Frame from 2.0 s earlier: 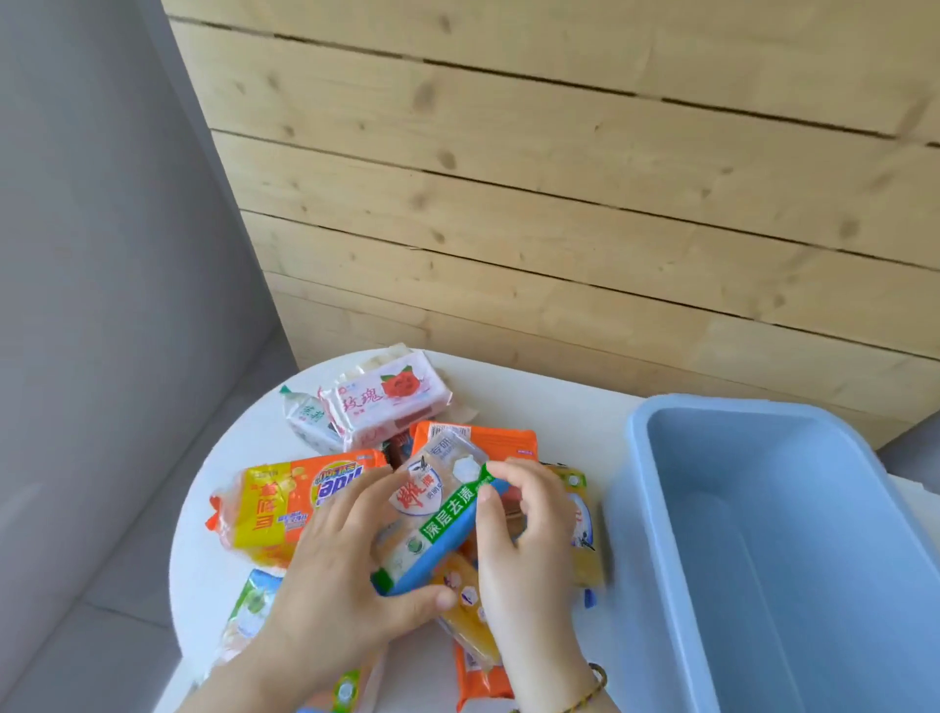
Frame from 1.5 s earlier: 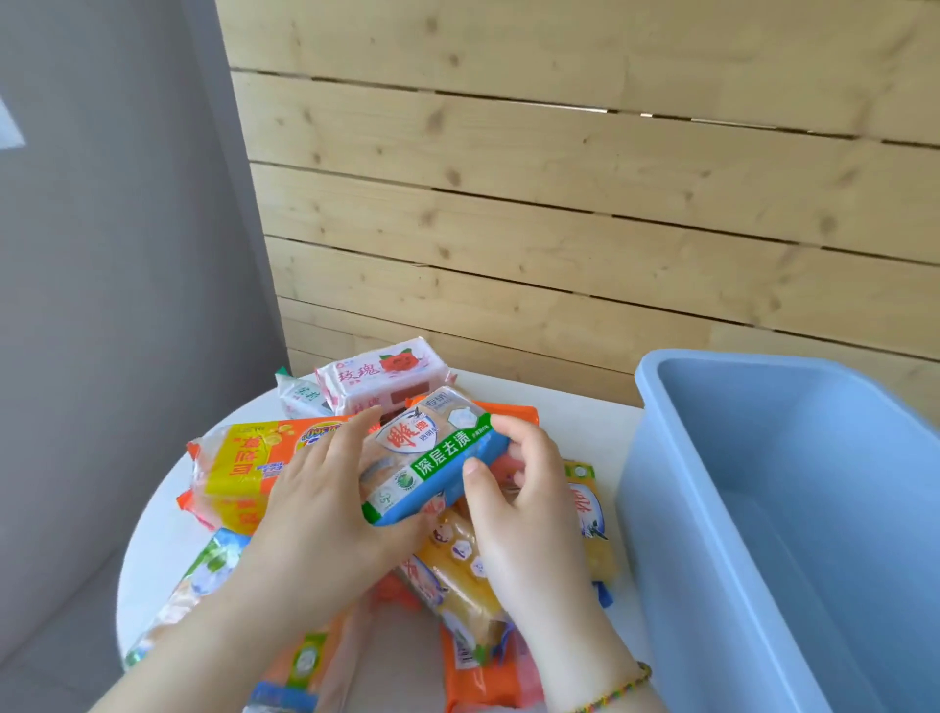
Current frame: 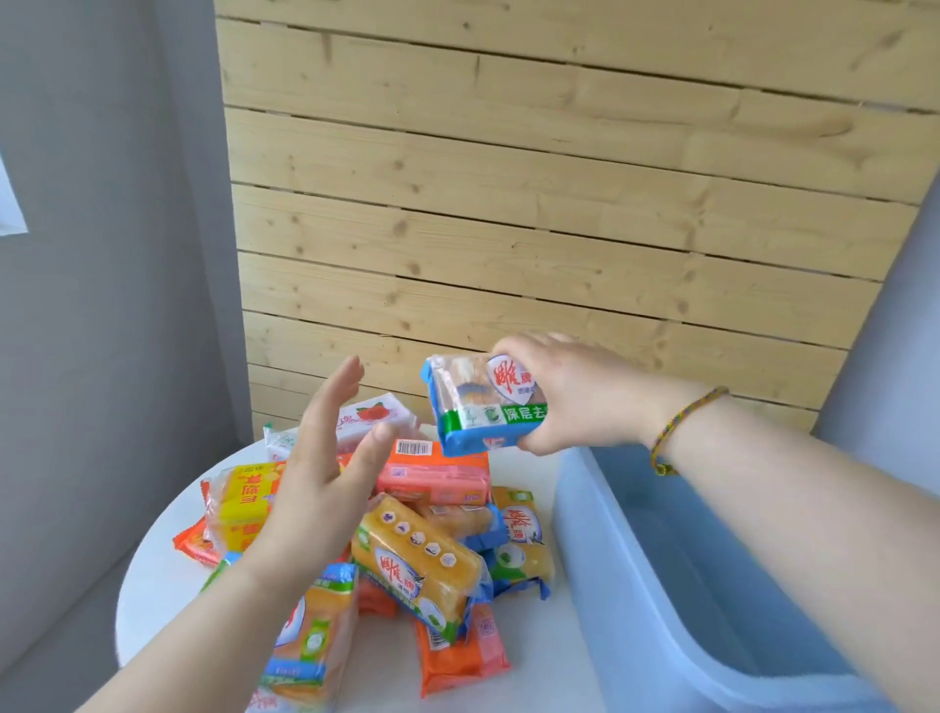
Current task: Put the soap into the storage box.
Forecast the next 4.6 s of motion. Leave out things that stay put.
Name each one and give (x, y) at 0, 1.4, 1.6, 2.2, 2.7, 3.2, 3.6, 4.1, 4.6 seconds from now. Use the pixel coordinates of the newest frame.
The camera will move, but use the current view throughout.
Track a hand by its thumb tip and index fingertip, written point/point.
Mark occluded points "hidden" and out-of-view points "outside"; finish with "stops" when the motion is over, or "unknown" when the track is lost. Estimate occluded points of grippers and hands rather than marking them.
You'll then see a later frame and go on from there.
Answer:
pale soap bar in green and blue wrapper: (489, 400) (609, 523) (623, 523) (625, 525) (658, 513) stops
orange and pink wrapped soap bar: (426, 470) (426, 470) (426, 470) (426, 470) (426, 470) (426, 470) (420, 468) (468, 404) (691, 451)
left hand: (404, 417)/(371, 350) (610, 452)/(578, 407) (611, 454)/(577, 409) (610, 453)/(577, 410) (530, 465)/(536, 457) (418, 528)/(409, 482) (415, 529)/(405, 482) (418, 538)/(408, 495) (483, 477)/(485, 452)
right hand: (510, 436)/(483, 355) (612, 553)/(599, 490) (624, 538)/(595, 488) (643, 542)/(624, 491) (638, 426)/(633, 417) (441, 482)/(432, 415) (424, 500)/(408, 431) (458, 433)/(449, 345) (673, 479)/(644, 398)

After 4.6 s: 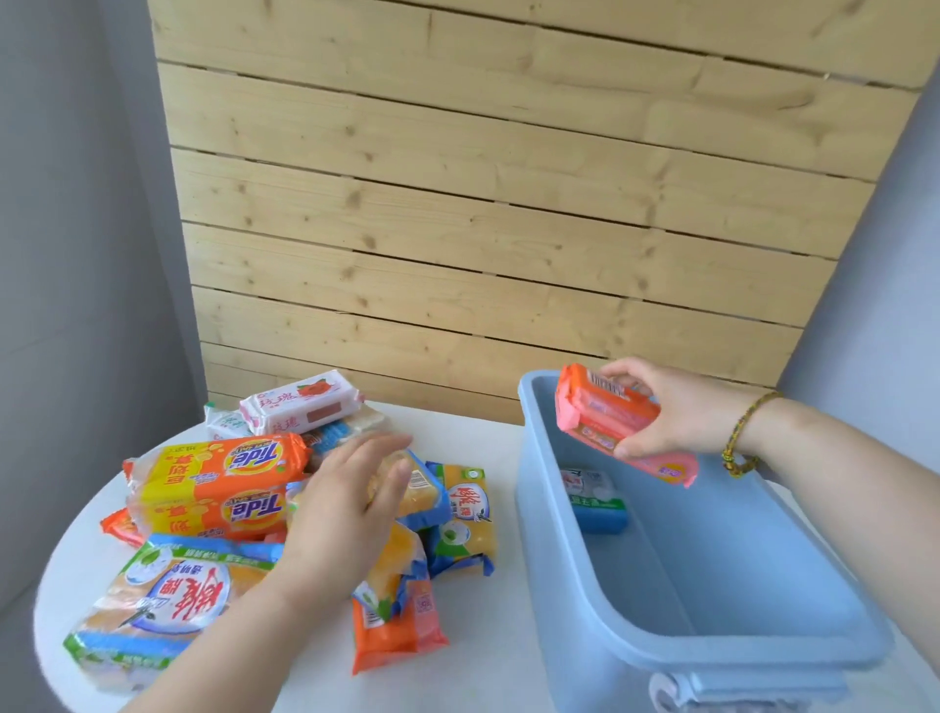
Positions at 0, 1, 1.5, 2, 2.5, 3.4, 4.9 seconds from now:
orange and pink wrapped soap bar: (620, 425) (570, 555) (596, 552) (586, 549) (601, 527) stops
yellow soap bar in blue-edged wrapper: (385, 566) (385, 566) (385, 566) (385, 566) (385, 566) (319, 545) (623, 626)
left hand: (406, 454)/(413, 429) (564, 466)/(528, 409) (564, 465)/(533, 406) (560, 465)/(529, 405) (423, 471)/(432, 459) (250, 601)/(255, 599) (568, 493)/(575, 427)
right hand: (604, 453)/(582, 373) (581, 587)/(542, 498) (602, 553)/(607, 500) (594, 575)/(593, 513) (576, 397)/(574, 394) (341, 539)/(353, 481) (615, 608)/(588, 564)

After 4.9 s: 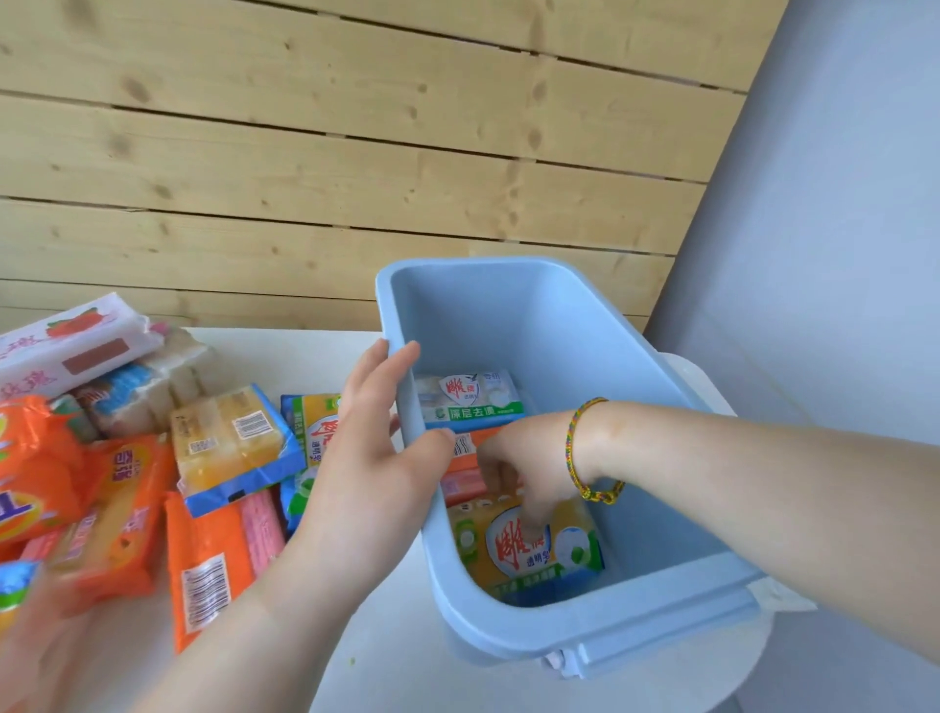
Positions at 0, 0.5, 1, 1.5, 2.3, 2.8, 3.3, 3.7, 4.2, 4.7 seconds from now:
yellow soap bar in blue-edged wrapper: (524, 547) (524, 543) (507, 536) (518, 525) hidden hidden hidden (521, 528) stops
yellow soap bar in blue-edged wrapper: (232, 444) (232, 444) (232, 444) (232, 444) (128, 464) (197, 426) (166, 340) (426, 249) (486, 370) (466, 379)
left hand: (441, 420)/(431, 333) (440, 421)/(444, 343) (447, 421)/(444, 346) (446, 418)/(434, 328) (1, 578)/(34, 546) (35, 634)/(33, 610) (17, 545)/(53, 507) (302, 401)/(309, 363) (429, 380)/(445, 352) (432, 387)/(454, 358)
right hand: (515, 530)/(488, 482) (531, 515)/(567, 485) (535, 544)/(489, 458) (527, 555)/(492, 452) (152, 505)/(188, 504) (181, 465)/(256, 396) (123, 341)/(227, 290) (442, 272)/(443, 264) (494, 380)/(488, 316) (481, 393)/(448, 337)

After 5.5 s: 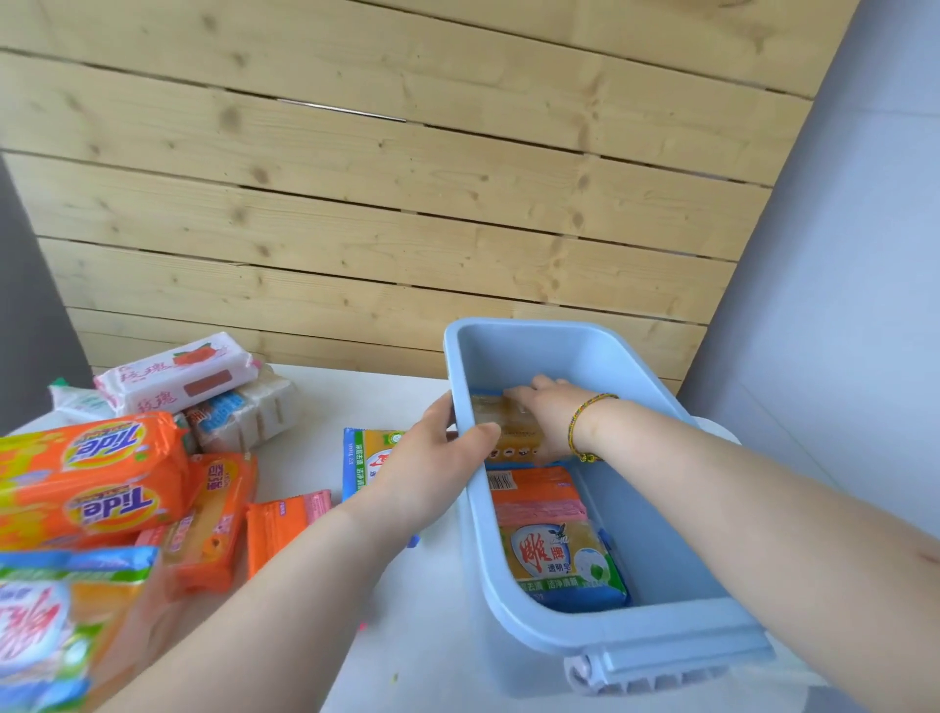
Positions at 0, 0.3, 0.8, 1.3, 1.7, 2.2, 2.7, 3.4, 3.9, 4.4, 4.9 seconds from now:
yellow soap bar in blue-edged wrapper: (370, 460) (370, 460) (370, 460) (366, 471) (345, 439) (496, 340) (559, 475) (507, 485) (532, 475) stops
orange and pink wrapped soap bar: (284, 529) (284, 529) (284, 529) (284, 529) (284, 529) (284, 529) (284, 529) (284, 529) (284, 529) (284, 529) (272, 561)
left hand: (491, 411)/(500, 391) (349, 434)/(374, 417) (158, 570)/(174, 548) (141, 607)/(159, 603) (152, 577)/(173, 549) (353, 488)/(379, 455) (502, 498)/(534, 433) (502, 495)/(509, 399) (494, 468)/(500, 415) (111, 639)/(120, 596) (100, 643)/(113, 660)
right hand: (529, 458)/(502, 389) (547, 368)/(526, 358) (349, 459)/(370, 409) (348, 477)/(410, 431) (308, 432)/(376, 394) (462, 340)/(502, 235) (553, 501)/(502, 419) (517, 494)/(462, 432) (528, 514)/(496, 434) (233, 522)/(267, 451) (242, 589)/(316, 474)

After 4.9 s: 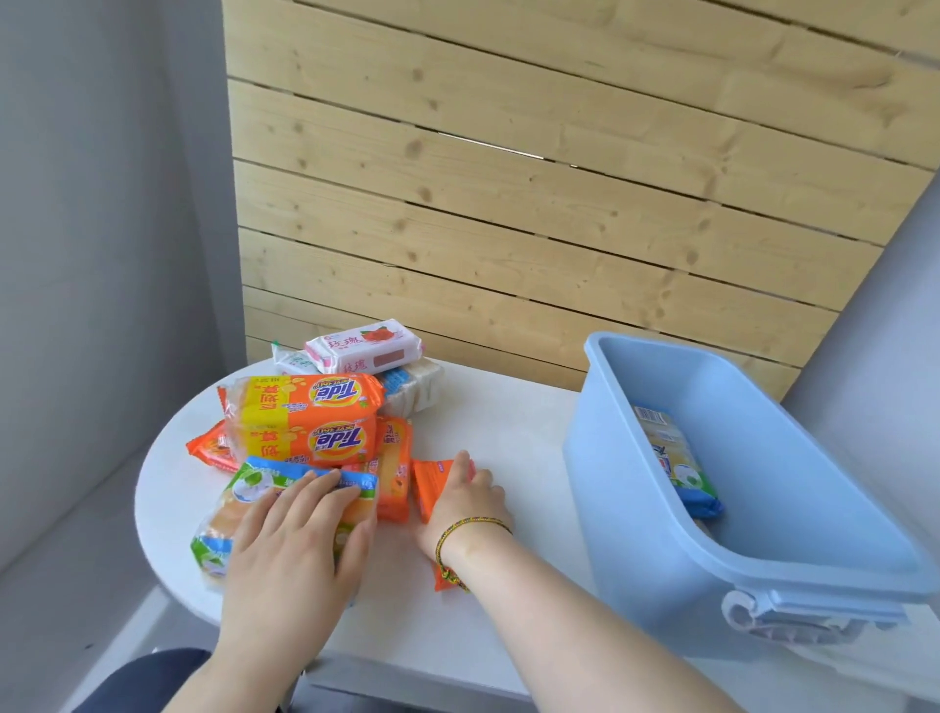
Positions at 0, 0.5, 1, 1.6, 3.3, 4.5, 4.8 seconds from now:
orange and pink wrapped soap bar: (436, 507) (521, 432) (746, 441) (660, 543) (713, 523) stops
left hand: (377, 525)/(354, 549) (394, 493)/(401, 464) (654, 426)/(621, 380) (646, 450)/(634, 394) (680, 444)/(623, 384) (260, 499)/(246, 479) (303, 413)/(285, 340)
right hand: (412, 525)/(465, 445) (475, 434)/(500, 345) (706, 463)/(686, 358) (675, 573)/(601, 482) (667, 430)/(688, 436) (381, 462)/(427, 444) (328, 456)/(409, 427)

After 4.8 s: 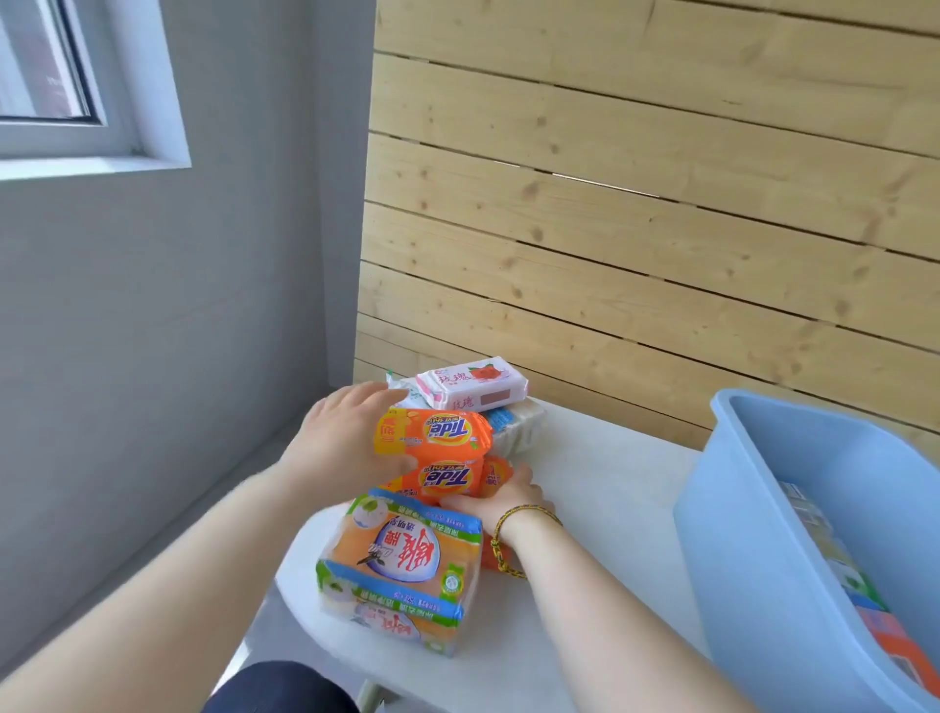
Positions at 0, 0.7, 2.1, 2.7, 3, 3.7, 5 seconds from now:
white and pink rose soap bar: (472, 385) (454, 388) (917, 540) (826, 500) (852, 521) (866, 547) (793, 492)
left hand: (419, 449)/(407, 376) (430, 467)/(432, 399) (776, 495)/(757, 421) (777, 504)/(765, 433) (776, 509)/(770, 435) (780, 507)/(774, 433) (405, 458)/(396, 395)
right hand: (434, 492)/(509, 469) (477, 406)/(460, 360) (905, 515)/(919, 495) (840, 518)/(827, 513) (862, 569)/(846, 544) (876, 537)/(866, 559) (409, 408)/(423, 389)

